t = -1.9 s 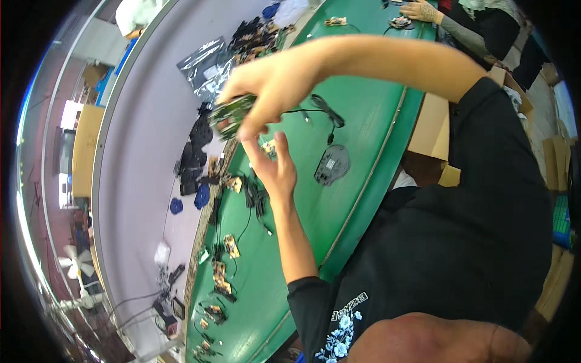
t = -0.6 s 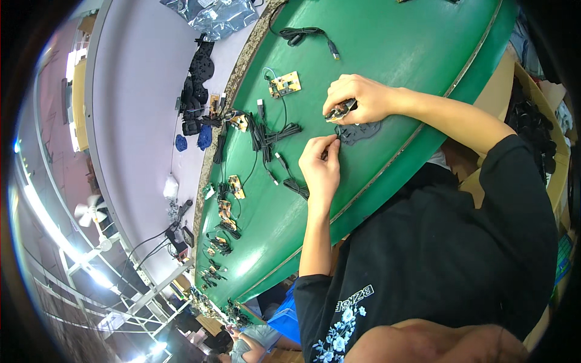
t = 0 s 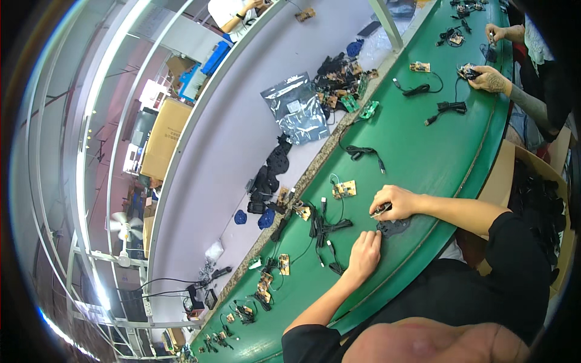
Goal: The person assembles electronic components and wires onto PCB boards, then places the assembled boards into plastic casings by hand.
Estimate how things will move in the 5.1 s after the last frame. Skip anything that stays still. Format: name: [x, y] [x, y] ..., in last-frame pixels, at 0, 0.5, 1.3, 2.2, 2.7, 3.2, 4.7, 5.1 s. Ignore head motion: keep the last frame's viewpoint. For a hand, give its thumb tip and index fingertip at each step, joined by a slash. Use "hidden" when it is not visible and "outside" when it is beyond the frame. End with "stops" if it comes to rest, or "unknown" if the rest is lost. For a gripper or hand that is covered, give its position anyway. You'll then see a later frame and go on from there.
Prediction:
tan and green circuit board with USB cable: [381, 210] [380, 202] [376, 214] [391, 222] [392, 218] [398, 214] [395, 220] [456, 133]
black plastic mouse base: [394, 226] [394, 226] [394, 226] [394, 223] [395, 222] [405, 217] [398, 223] [460, 135]
left hand: [376, 245]/[378, 229] [378, 231]/[376, 228] [382, 230]/[384, 221] [385, 232]/[387, 216] [397, 231]/[388, 216] [397, 229]/[389, 214] [392, 239]/[375, 220] [333, 254]/[323, 244]
right hand: [378, 219]/[373, 212] [376, 216]/[372, 206] [382, 215]/[380, 209] [404, 228]/[398, 218] [403, 226]/[394, 218] [411, 213]/[401, 207] [406, 224]/[397, 209] [351, 174]/[344, 162]

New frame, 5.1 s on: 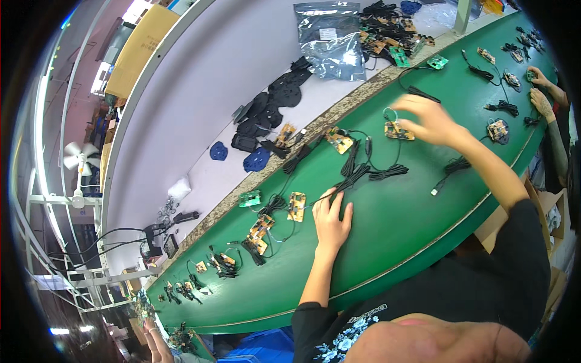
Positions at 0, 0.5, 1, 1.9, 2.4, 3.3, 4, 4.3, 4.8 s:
tan and green circuit board with USB cable: [399, 131] [399, 131] [399, 131] [399, 131] [399, 131] [399, 131] [432, 139] [472, 105] [231, 303]
black plastic mouse base: [285, 94] [298, 80] [355, 242] [366, 237] [372, 234] [399, 206] [404, 201] [406, 197] [413, 205]
small clear plastic lens: hidden hidden hidden hidden [423, 195] [411, 202] stops
left hand: [350, 205]/[341, 192] [362, 192]/[355, 182] [371, 249]/[365, 229] [366, 267]/[370, 249] [371, 246]/[361, 218] [394, 219]/[385, 190] [399, 212]/[392, 186] [402, 207]/[394, 181] [284, 226]/[246, 165]
right hand: [402, 123]/[395, 108] [309, 84]/[319, 68] [274, 195]/[267, 183] [210, 164]/[210, 162] [421, 194]/[422, 194] [406, 170]/[405, 154] [433, 145]/[418, 122] [474, 101]/[445, 76] [234, 360]/[262, 294]

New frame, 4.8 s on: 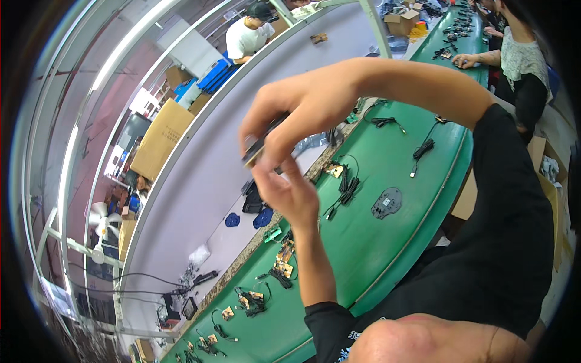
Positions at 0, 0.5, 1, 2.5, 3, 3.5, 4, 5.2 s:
tan and green circuit board with USB cable: [263, 143] [380, 187] [381, 186] [386, 191] [377, 195] [379, 196] [378, 189] [391, 196]
left hand: [282, 152]/[266, 138] [360, 214]/[364, 211] [372, 217]/[369, 211] [383, 213]/[382, 210] [382, 210]/[382, 203] [385, 211]/[384, 201] [386, 206]/[383, 197] [386, 208]/[385, 194]
right hand: [260, 166]/[274, 161] [378, 201]/[373, 199] [376, 196]/[372, 190] [379, 199]/[379, 193] [382, 195]/[375, 195] [382, 198]/[378, 196] [383, 197]/[375, 189] [403, 203]/[395, 197]

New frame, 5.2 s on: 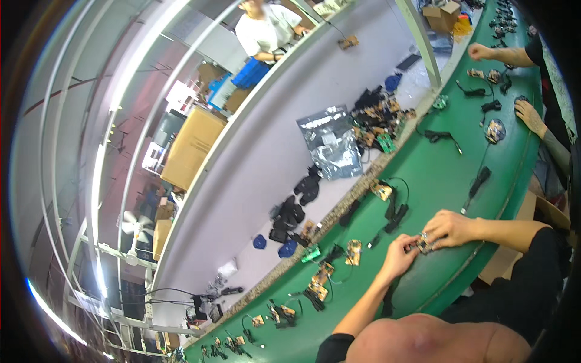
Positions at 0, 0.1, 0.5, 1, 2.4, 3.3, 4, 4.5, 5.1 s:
tan and green circuit board with USB cable: [424, 242] [426, 245] [427, 241] [432, 239] [428, 248] [432, 248] [433, 250] [437, 244] [482, 186]
black plastic mouse base: [428, 246] [431, 249] [432, 244] [438, 241] [434, 253] [439, 252] [440, 252] [441, 247] [487, 188]
left hand: [417, 250]/[419, 235] [418, 252]/[420, 238] [432, 250]/[422, 236] [431, 248]/[423, 241] [426, 258]/[421, 243] [428, 260]/[424, 244] [429, 263]/[424, 248] [429, 258]/[422, 242] [297, 213]/[299, 211]
right hand: [435, 251]/[427, 244] [435, 253]/[429, 247] [437, 248]/[430, 240] [442, 239]/[432, 231] [433, 243]/[433, 238] [438, 246]/[439, 241] [442, 246]/[442, 240] [451, 246]/[444, 233] [454, 225]/[451, 214]

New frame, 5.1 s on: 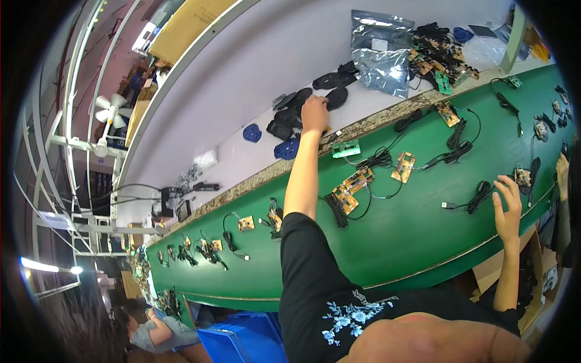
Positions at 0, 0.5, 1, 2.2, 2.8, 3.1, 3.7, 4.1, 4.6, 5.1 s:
tan and green circuit board with USB cable: [448, 113] [448, 113] [448, 113] [448, 113] [448, 113] [448, 113] [509, 108] [530, 104] [348, 276] [401, 249]
black plastic mouse base: [334, 99] [394, 230] [394, 230] [394, 230] [393, 229] [400, 226] stops
small clear plastic lens: hidden hidden hidden [431, 221] [393, 224] [400, 219] stops
left hand: [325, 103]/[327, 101] [362, 217]/[359, 196] [243, 148]/[241, 144] [382, 243]/[381, 219] [381, 234]/[380, 210] [358, 223]/[356, 208] [358, 218]/[356, 206] [361, 219]/[361, 207] [301, 244]/[325, 208] [372, 244]/[375, 242]
right hand: [497, 194]/[498, 183] [421, 210]/[418, 203] [425, 238]/[426, 229] [431, 228]/[433, 223] [395, 228]/[398, 223] [429, 183]/[431, 176] [501, 103]/[497, 103] [503, 104]/[509, 98] [346, 304]/[341, 285] [393, 261]/[390, 248]

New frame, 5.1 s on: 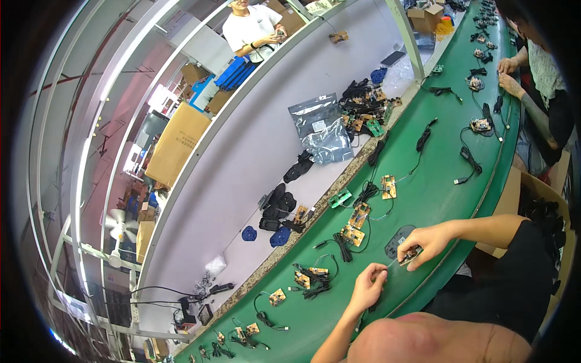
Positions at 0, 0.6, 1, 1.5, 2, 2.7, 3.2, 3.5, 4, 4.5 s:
tan and green circuit board with USB cable: [410, 255] [396, 216] [394, 223] [384, 233] [387, 229] [394, 224] [384, 228] [378, 231] [393, 231] [393, 235]
left hand: [389, 274]/[391, 271] [377, 246]/[375, 243] [383, 254]/[381, 252] [374, 261]/[373, 258] [375, 265]/[378, 255] [388, 255]/[387, 245] [388, 250]/[389, 243] [388, 250]/[388, 239] stops
right hand: [411, 270]/[403, 264] [391, 228]/[388, 223] [390, 236]/[386, 231] [377, 245]/[373, 241] [380, 241]/[377, 235] [388, 235]/[386, 228] [389, 230]/[387, 226] [390, 234]/[382, 229] [404, 236]/[398, 233] [408, 246]/[400, 239]

